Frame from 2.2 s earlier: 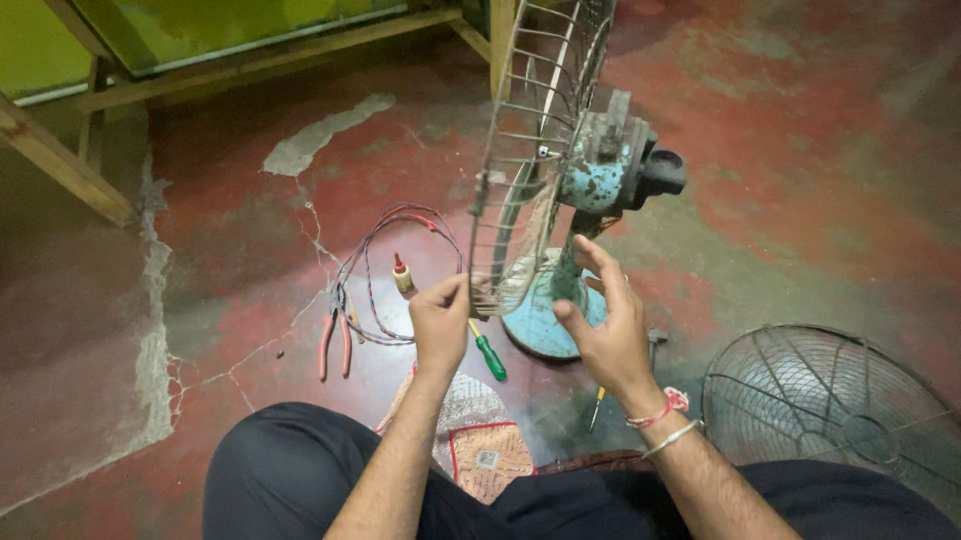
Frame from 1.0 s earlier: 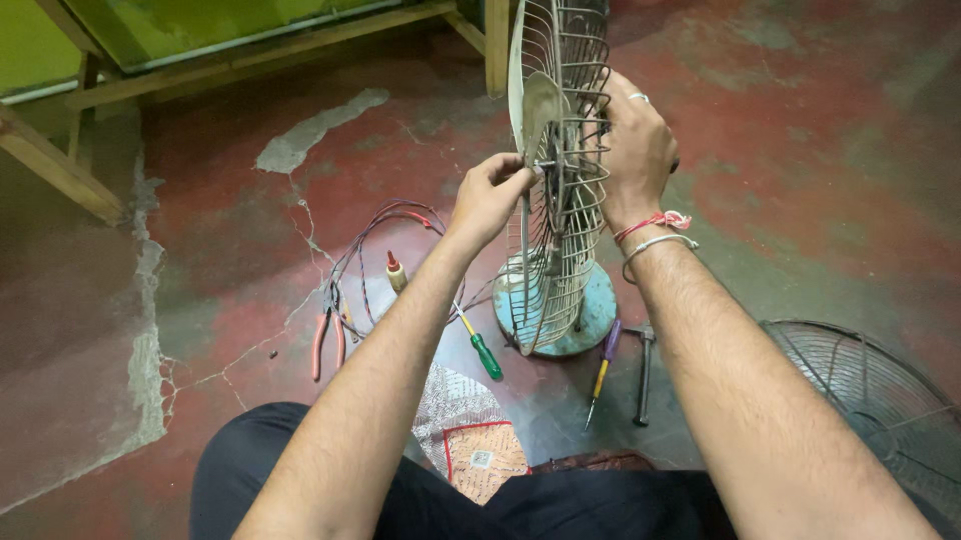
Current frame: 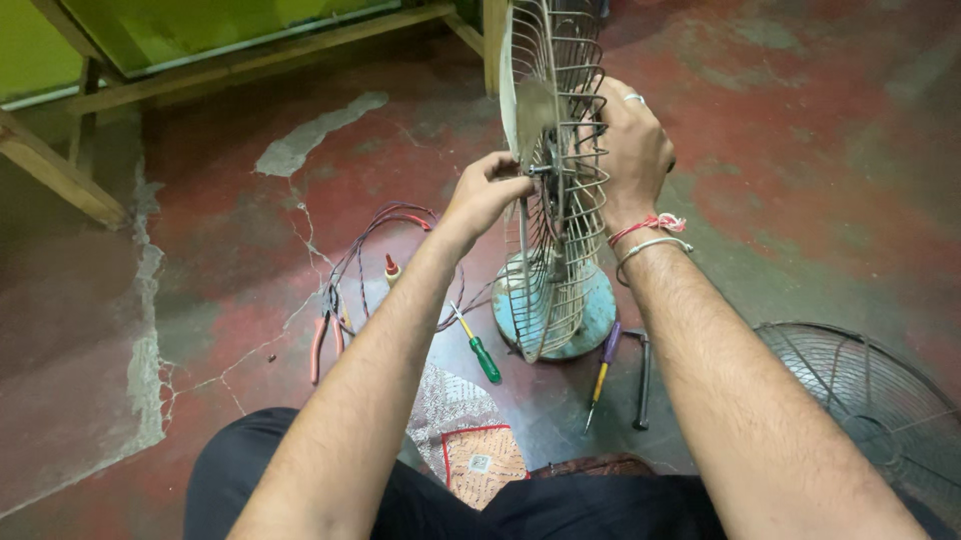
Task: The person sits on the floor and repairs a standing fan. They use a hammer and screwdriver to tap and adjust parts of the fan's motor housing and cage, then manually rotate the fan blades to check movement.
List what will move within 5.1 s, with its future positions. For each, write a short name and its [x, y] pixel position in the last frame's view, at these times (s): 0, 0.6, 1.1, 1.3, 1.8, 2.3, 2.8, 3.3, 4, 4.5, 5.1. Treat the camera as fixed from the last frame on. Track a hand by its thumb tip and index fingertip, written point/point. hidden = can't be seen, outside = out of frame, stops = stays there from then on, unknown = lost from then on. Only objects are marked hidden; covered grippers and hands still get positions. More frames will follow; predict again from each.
left hand: [532, 186]/[529, 165] [535, 186]/[525, 159] [554, 189]/[514, 98] [542, 189]/[543, 122] [539, 193]/[533, 138] [534, 188]/[531, 149] [542, 188]/[537, 141] [540, 184]/[540, 121] [531, 174]/[515, 99] stops

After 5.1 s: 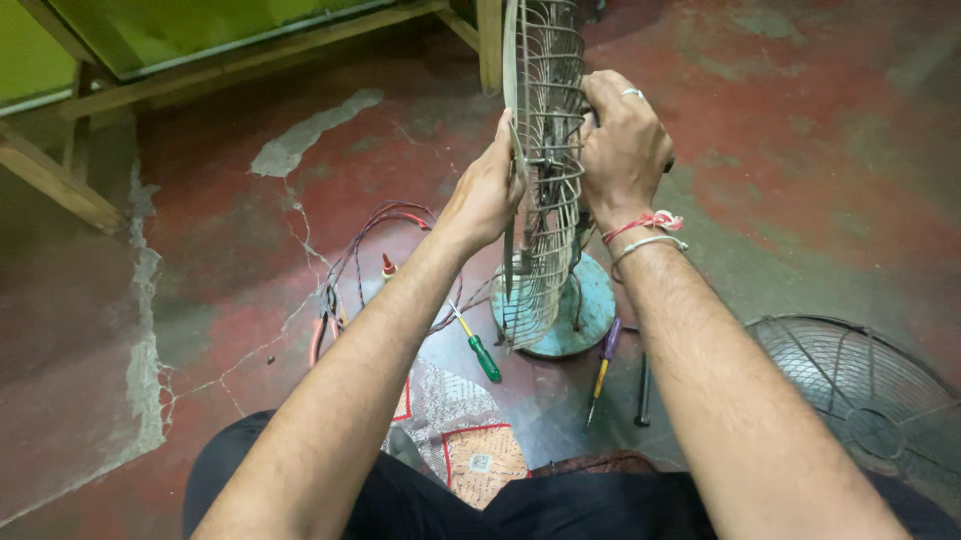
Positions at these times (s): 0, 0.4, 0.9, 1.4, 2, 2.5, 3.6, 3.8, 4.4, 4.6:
blue table fan with wire cage: [554, 189] [555, 185] [552, 191] [551, 184] [552, 183] [554, 187] [551, 192] [553, 190] [570, 194] [595, 214]
left hand: [518, 167]/[506, 100] [520, 167]/[503, 99] [523, 163]/[508, 98] [514, 166]/[503, 98] [523, 197]/[500, 126] [514, 157]/[509, 133] [518, 156]/[513, 153] [512, 158]/[491, 146] [483, 143]/[465, 132] [478, 52]/[461, 48]
right hand: [591, 111]/[584, 78] [593, 110]/[586, 78] [590, 109]/[582, 76] [591, 109]/[584, 77] [587, 118]/[584, 83] [590, 120]/[584, 86] [583, 110]/[577, 88] [589, 112]/[583, 87] [593, 136]/[612, 76] [628, 190]/[681, 118]

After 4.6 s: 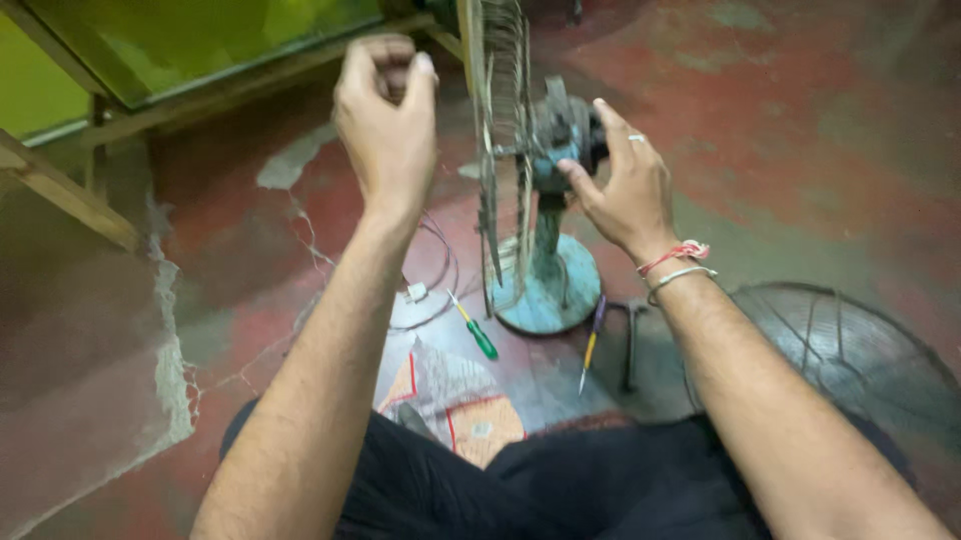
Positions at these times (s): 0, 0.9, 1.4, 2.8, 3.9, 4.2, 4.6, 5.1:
small metal hammer: [631, 342] [631, 342] [639, 340] [679, 160] [649, 154] [678, 130] [689, 32] [692, 77]
purple and yellow screwdriver: [592, 342] [604, 323] [608, 312] outside [618, 45] [624, 56] stops
left hand: [421, 55]/[409, 53] [607, 322]/[598, 313] [604, 323]/[604, 325] outside [599, 56]/[594, 62] [593, 65]/[608, 39] [601, 84]/[612, 53] [603, 79]/[605, 58]
right hand: [567, 161]/[602, 97] [645, 312]/[658, 310] [642, 330]/[651, 327] [675, 189]/[671, 181] [645, 181]/[640, 179] [654, 143]/[654, 145] [640, 54]/[647, 56] [666, 99]/[665, 90]

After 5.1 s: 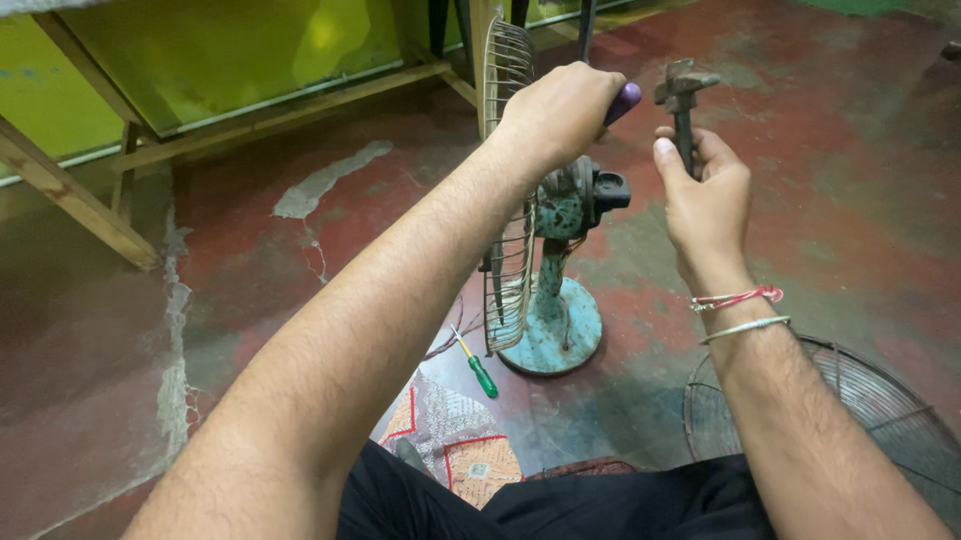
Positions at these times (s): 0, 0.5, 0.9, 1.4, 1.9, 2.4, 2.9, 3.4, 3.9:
small metal hammer: [683, 126] [678, 139] [697, 119] [696, 114] [693, 99] [694, 82] [703, 81] [710, 69] [684, 82]
right hand: [660, 144]/[659, 136] [663, 163]/[663, 155] [691, 139]/[678, 133] [701, 137]/[676, 141] [703, 122]/[675, 130] [711, 99]/[694, 99] [702, 105]/[690, 105] [707, 92]/[686, 100] [701, 94]/[681, 101]

